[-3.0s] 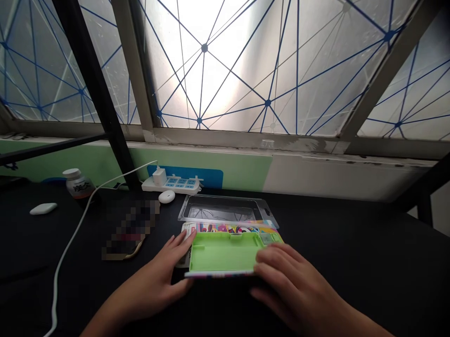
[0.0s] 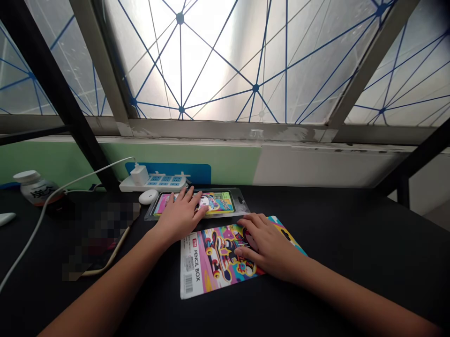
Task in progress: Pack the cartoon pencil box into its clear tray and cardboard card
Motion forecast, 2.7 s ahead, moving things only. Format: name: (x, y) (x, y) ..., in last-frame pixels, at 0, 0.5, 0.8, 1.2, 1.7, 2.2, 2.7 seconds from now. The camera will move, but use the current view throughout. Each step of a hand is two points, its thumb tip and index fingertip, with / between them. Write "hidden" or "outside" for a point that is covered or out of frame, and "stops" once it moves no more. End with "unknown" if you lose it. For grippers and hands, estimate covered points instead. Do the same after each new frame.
cartoon pencil box: (195, 203) (195, 206) (195, 224) (200, 226) (201, 227) (199, 224) (199, 224)
printed cardboard backing card: (239, 254) (264, 246) (277, 233) (291, 232) (307, 229) (313, 226) (299, 233)
clear plastic tray: (198, 204) (199, 207) (200, 225) (205, 227) stops
left hand: (207, 205)/(202, 191) (210, 211)/(205, 198) (222, 224)/(214, 216) (224, 226)/(221, 207) stops
right hand: (235, 246)/(239, 228) (256, 218)/(271, 221) (260, 210)/(266, 214) (258, 216)/(265, 216) (270, 213)/(274, 210) (270, 209)/(274, 208) (257, 214)/(259, 212)

